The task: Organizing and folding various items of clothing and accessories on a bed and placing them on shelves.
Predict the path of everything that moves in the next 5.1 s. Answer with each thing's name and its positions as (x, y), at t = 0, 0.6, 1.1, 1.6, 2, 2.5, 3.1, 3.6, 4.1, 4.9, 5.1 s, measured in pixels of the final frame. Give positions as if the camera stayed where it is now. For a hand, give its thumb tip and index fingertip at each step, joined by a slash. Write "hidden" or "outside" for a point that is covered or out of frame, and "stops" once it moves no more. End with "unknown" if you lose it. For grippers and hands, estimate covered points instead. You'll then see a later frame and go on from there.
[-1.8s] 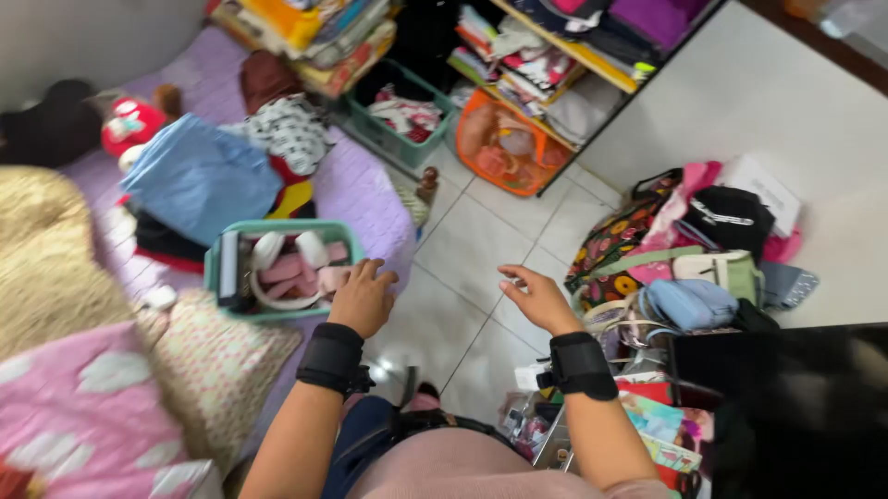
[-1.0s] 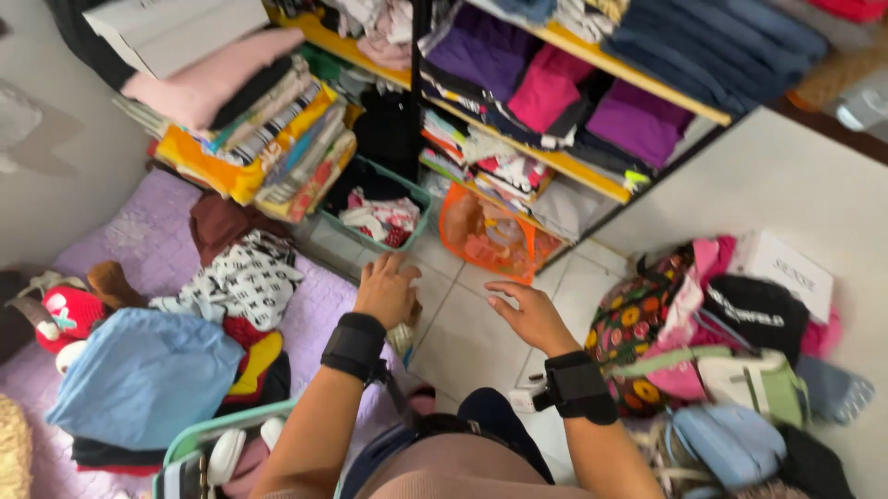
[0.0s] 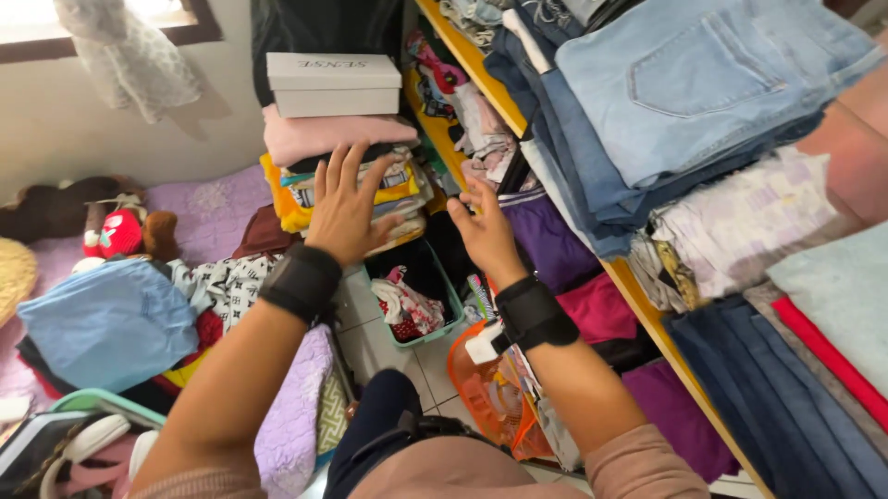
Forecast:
blue-edged picture frame with black flat case: hidden hidden outside outside outside outside outside (288, 67) (266, 81) (241, 21) (241, 21)
left hand: (399, 219)/(389, 157) outside outside outside outside outside outside (292, 103)/(307, 69) (297, 125)/(304, 94) (315, 112)/(311, 59) (348, 45)/(350, 2)
right hand: (451, 204)/(467, 178) (443, 28)/outside outside outside outside outside outside (355, 79)/(342, 80) (339, 84)/(332, 102) (348, 88)/(361, 91) (370, 65)/(387, 44)

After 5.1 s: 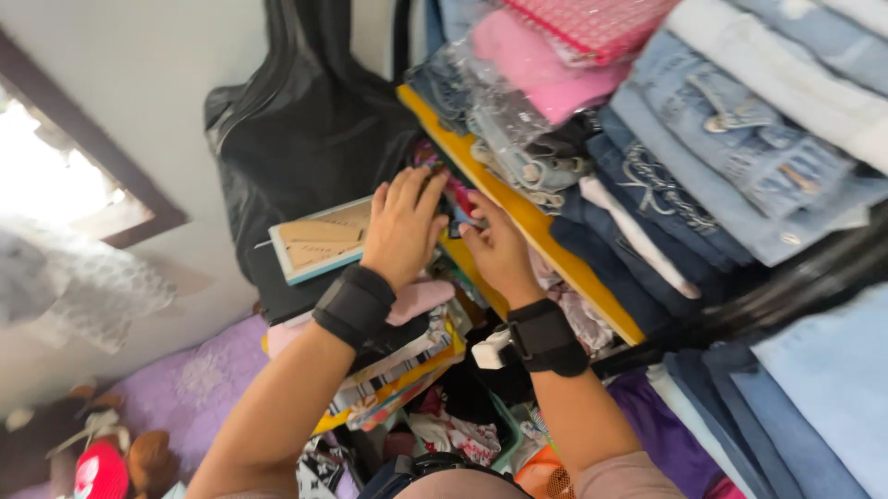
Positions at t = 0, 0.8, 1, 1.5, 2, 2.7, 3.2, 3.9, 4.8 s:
red and white patterned pouch: (590, 22) outside outside outside outside outside outside outside outside
pink garment in clear plastic bag: (534, 72) (534, 72) (534, 72) (534, 72) (534, 72) (534, 72) (534, 72) (534, 72) (532, 10)
left hand: (443, 222)/(442, 175) outside outside outside (544, 13)/(546, 4) (558, 27)/(566, 15) (583, 11)/outside outside (602, 56)/(628, 11)
right hand: (462, 227)/(475, 194) (583, 82)/(584, 20) (579, 93)/(577, 41) (572, 105)/(573, 53) (575, 108)/(574, 53) (578, 118)/(585, 58) (584, 115)/(584, 57) (580, 126)/(578, 75) (575, 124)/(619, 69)

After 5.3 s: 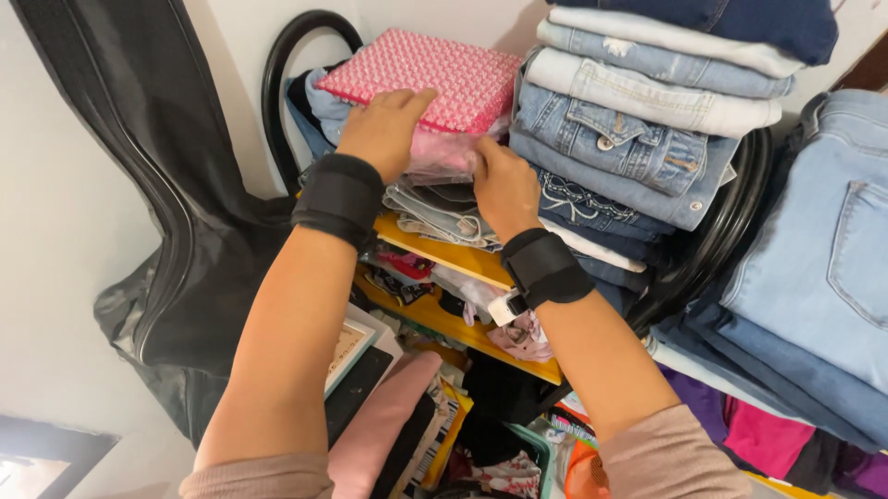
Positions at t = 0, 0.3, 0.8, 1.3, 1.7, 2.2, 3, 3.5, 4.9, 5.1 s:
pink garment in clear plastic bag: (437, 152) (431, 107) (441, 118) (456, 166) (456, 166) hidden hidden hidden hidden hidden
left hand: (405, 134)/(431, 90) (414, 165)/(410, 38) (402, 110)/(405, 79) (410, 141)/(422, 84) (417, 229)/(407, 131) (562, 473)/(578, 410) outside outside unknown
right hand: (473, 157)/(473, 147) (482, 105)/(482, 98) (472, 184)/(487, 175) (474, 229)/(475, 201) (491, 338)/(492, 305) (549, 485)/(534, 445) outside outside unknown

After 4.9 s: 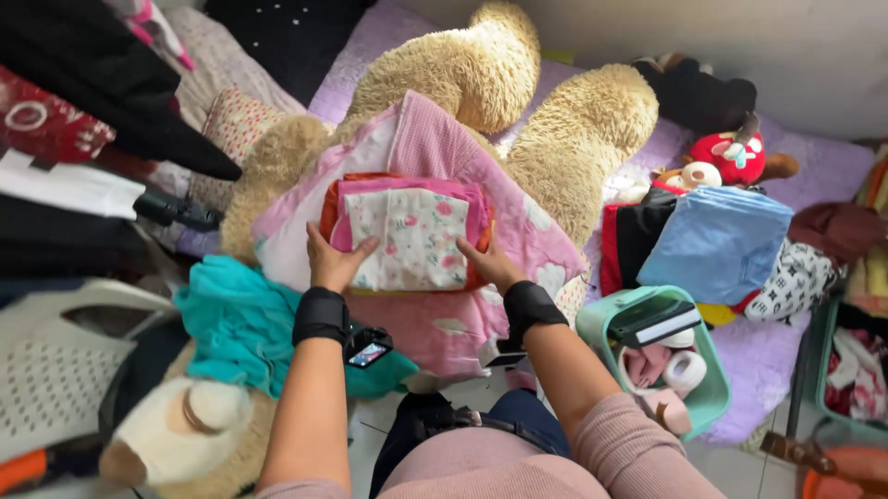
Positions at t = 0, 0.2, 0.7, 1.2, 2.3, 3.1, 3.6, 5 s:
stack of folded clothes with floral top piece: (405, 236) (395, 228) (399, 233) (515, 334) (724, 323) outside outside outside
pink blanket with white clouds: (430, 298) (430, 298) (425, 199) (374, 271) (437, 225) stops
left hand: (375, 242)/(304, 224) (366, 238)/(330, 224) (365, 239)/(375, 228) (457, 308)/(465, 295) (642, 278)/(641, 265) outside outside outside
right hand: (460, 238)/(471, 222) (448, 242)/(452, 235) (456, 253)/(451, 248) (549, 365)/(558, 326) (758, 371)/(763, 335) outside outside outside

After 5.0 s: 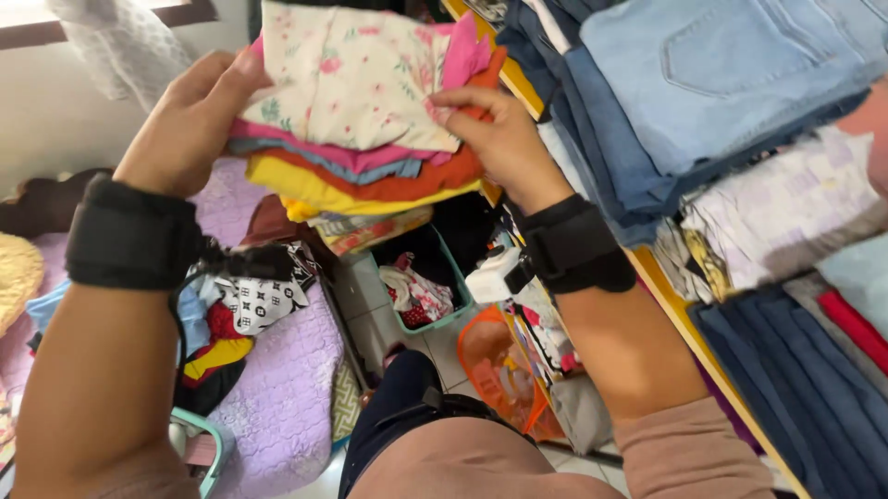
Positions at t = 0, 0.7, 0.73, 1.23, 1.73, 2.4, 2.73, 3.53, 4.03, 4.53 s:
stack of folded clothes with floral top piece: (361, 97) outside outside outside outside outside outside hidden hidden hidden
left hand: (250, 70)/(269, 83) outside outside outside outside outside unknown
right hand: (439, 118)/(428, 104) outside outside outside outside outside outside (292, 268)/(282, 230) (176, 419)/(183, 383) (145, 450)/(166, 415)

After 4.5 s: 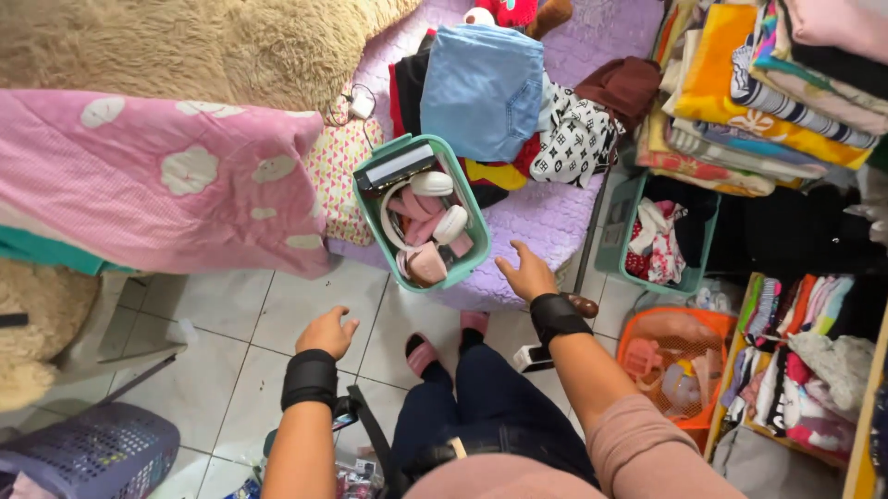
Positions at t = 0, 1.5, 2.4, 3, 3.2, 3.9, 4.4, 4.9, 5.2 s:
mint green basket with headphones: (420, 213) (683, 238) (714, 221) (738, 223) stops
light blue garment: (481, 91) (481, 91) (481, 91) (481, 91) (481, 91) (514, 102) (496, 102) (480, 148) (481, 155)
left hand: (356, 319)/(346, 306) (638, 264)/(625, 231) (661, 247)/(648, 223) (650, 261)/(646, 253) (626, 245)/(624, 235) (531, 81)/(557, 24) (517, 88)/(524, 13) (485, 113)/(467, 68) (472, 122)/(472, 112)
right hand: (497, 258)/(514, 238) (702, 305)/(709, 285) (713, 284)/(725, 275) (692, 290)/(714, 279) (667, 265)/(682, 249) (571, 198)/(574, 183) (561, 219)/(559, 213) (527, 192)/(525, 189) (531, 192)/(532, 187)

